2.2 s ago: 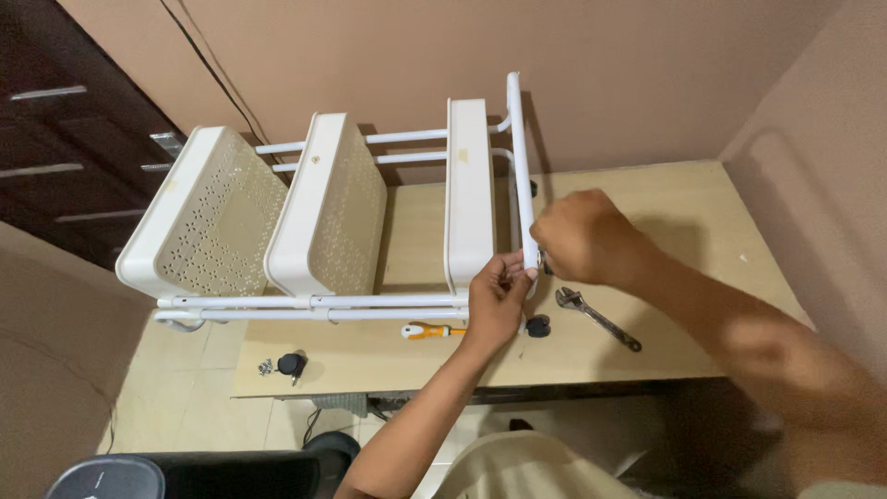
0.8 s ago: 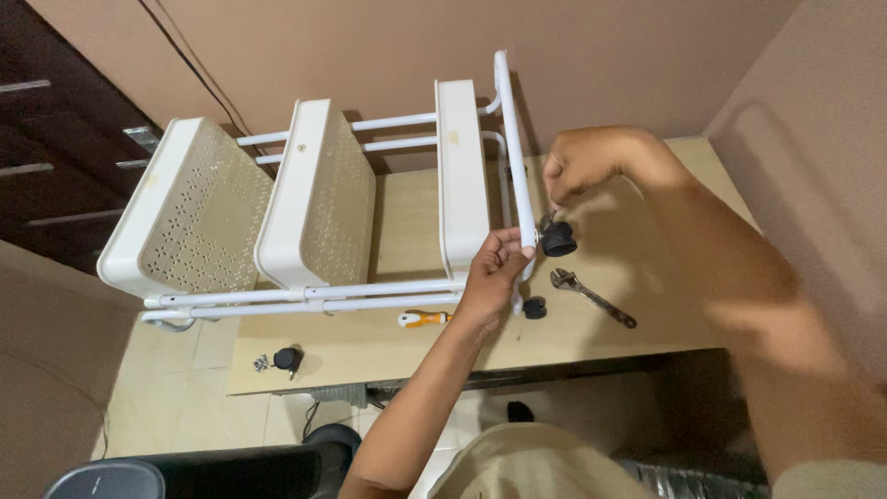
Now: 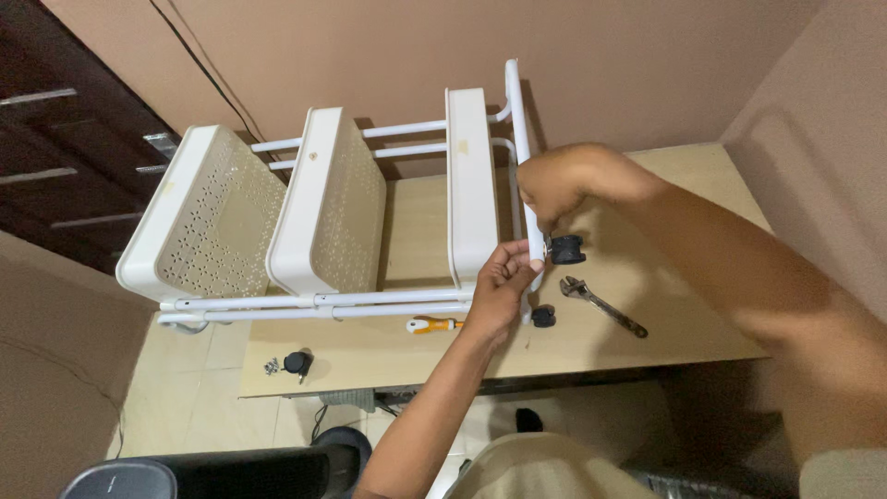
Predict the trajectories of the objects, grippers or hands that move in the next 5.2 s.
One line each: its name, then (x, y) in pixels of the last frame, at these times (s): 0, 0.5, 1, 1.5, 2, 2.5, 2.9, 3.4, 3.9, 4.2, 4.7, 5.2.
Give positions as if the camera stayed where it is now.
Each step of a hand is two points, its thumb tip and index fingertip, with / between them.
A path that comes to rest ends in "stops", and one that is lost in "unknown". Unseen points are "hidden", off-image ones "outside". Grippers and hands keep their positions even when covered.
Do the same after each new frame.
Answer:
small flat metal spanner: (547, 236) (557, 249) (567, 264) (578, 250) (554, 230) (553, 232) (554, 244) (555, 259) (584, 250) (564, 232) (557, 224) (571, 228)
right hand: (553, 232)/(556, 220) (549, 263)/(567, 245) (564, 277)/(570, 284) (580, 256)/(585, 252) (560, 227)/(569, 220) (559, 226)/(563, 215) (557, 241)/(569, 240) (557, 275)/(567, 284) (577, 256)/(587, 254) (575, 223)/(587, 220) (564, 216)/(571, 203) (577, 249)/(586, 238)

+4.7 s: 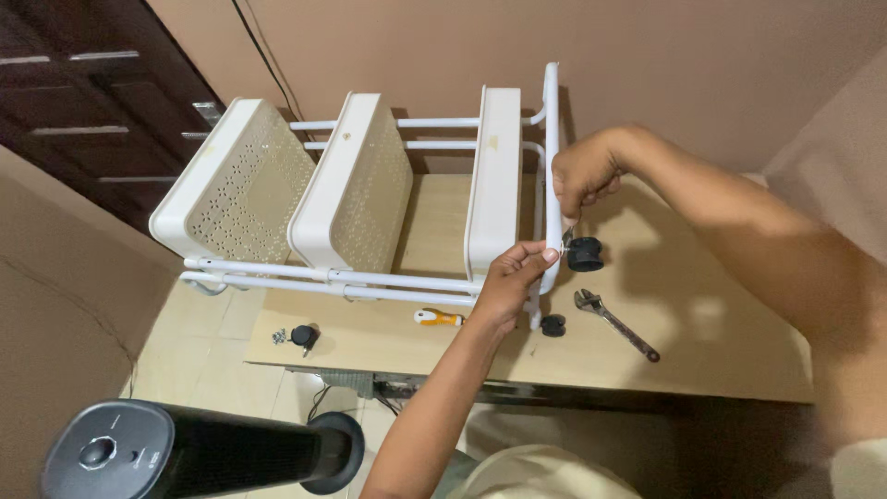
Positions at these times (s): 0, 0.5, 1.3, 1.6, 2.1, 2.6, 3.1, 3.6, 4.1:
small flat metal spanner: (570, 230) (582, 235) (606, 243) (585, 234) (574, 234) (571, 235) (585, 226) (599, 217) (617, 205)
right hand: (577, 223)/(585, 211) (586, 256)/(596, 246) (608, 256)/(611, 249) (595, 225)/(600, 225) (582, 224)/(574, 223) (578, 226)/(574, 222) (571, 250)/(578, 248) (573, 294)/(577, 293) (614, 212)/(624, 206)

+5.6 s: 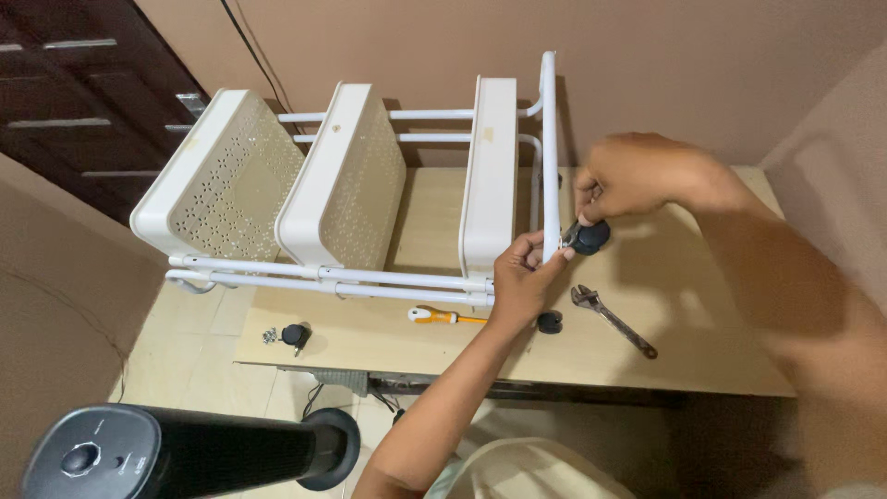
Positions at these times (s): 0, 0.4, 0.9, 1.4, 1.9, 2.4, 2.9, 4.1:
small flat metal spanner: (575, 226) (566, 223) (567, 225) (572, 236) (577, 248) (569, 223) (567, 227) (594, 237)
right hand: (591, 219)/(588, 218) (573, 212)/(572, 208) (574, 217)/(569, 213) (570, 248)/(575, 235) (589, 259)/(599, 259) (580, 209)/(580, 207) (574, 216)/(577, 210) (602, 250)/(608, 241)

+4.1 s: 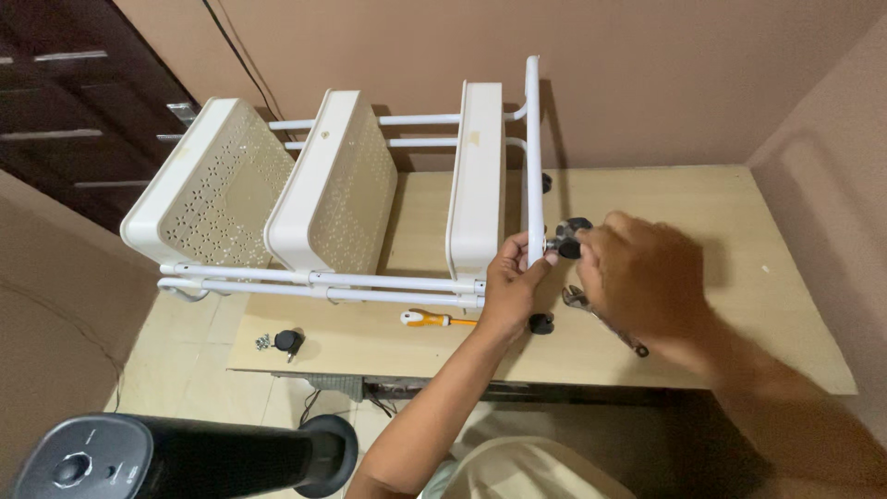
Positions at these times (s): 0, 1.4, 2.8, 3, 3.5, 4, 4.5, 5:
small flat metal spanner: (572, 237) (548, 234) (571, 226) (558, 223) (555, 227) (555, 244) (558, 257) (576, 223)
black caster wheel: (572, 237) (571, 247) (570, 254) (570, 253) (573, 255) (557, 250) (566, 241) (566, 241)
left hand: (554, 258)/(545, 234) (551, 258)/(542, 234) (561, 270)/(567, 260) (560, 269)/(568, 264) (565, 267)/(575, 263) (565, 264)/(567, 243) stops
right hand: (581, 249)/(586, 241) (555, 220)/(558, 211) (579, 225)/(581, 219) (570, 213)/(569, 211) (559, 214)/(558, 209) (568, 254)/(584, 258) (563, 274)/(564, 269) (584, 221)/(586, 210)

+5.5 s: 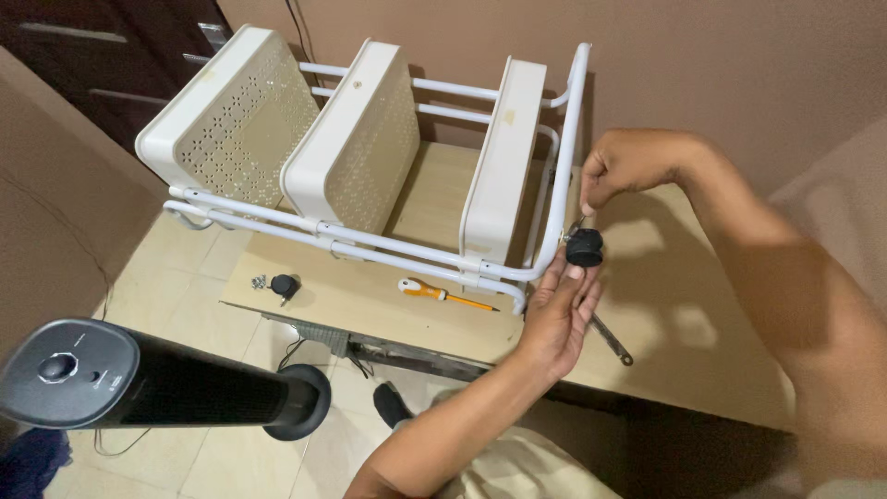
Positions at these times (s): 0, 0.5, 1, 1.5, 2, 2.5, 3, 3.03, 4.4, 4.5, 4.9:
small flat metal spanner: (581, 220) (577, 224) (573, 247) (572, 252) (585, 222) (574, 226) (575, 227) (575, 227) (591, 217) (587, 215) (577, 221)
right hand: (592, 209)/(588, 208) (590, 214)/(589, 211) (574, 247)/(586, 255) (574, 262)/(584, 261) (597, 213)/(599, 210) (584, 213)/(583, 212) (583, 217)/(585, 216) (584, 216)/(586, 215) (607, 212)/(608, 205) (599, 206)/(597, 202) (587, 207)/(588, 207)

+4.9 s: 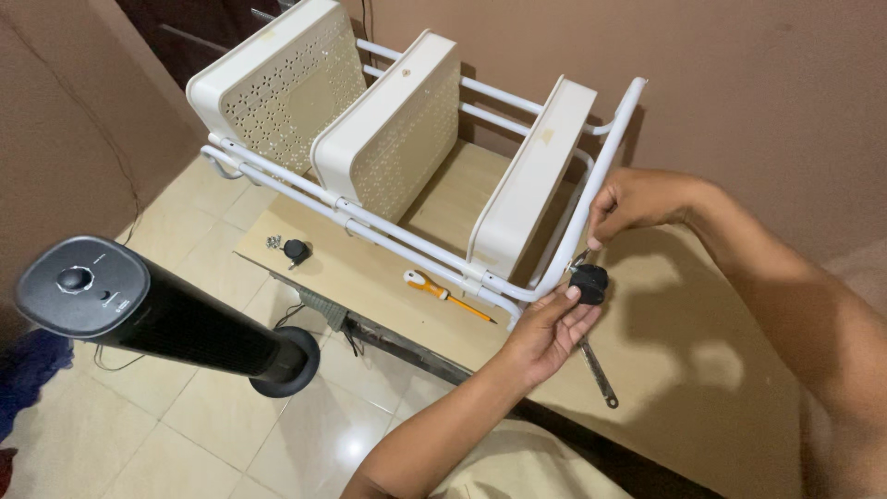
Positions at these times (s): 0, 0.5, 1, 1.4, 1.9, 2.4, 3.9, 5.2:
small flat metal spanner: (582, 255) (574, 264) (595, 259) (613, 255) (586, 259) (588, 252) (592, 240) (606, 300)
right hand: (595, 244)/(596, 243) (588, 254)/(587, 249) (577, 283)/(585, 280) (616, 265)/(630, 260) (602, 248)/(605, 246) (601, 242)/(589, 245) (604, 214)/(594, 226) (594, 301)/(604, 281)

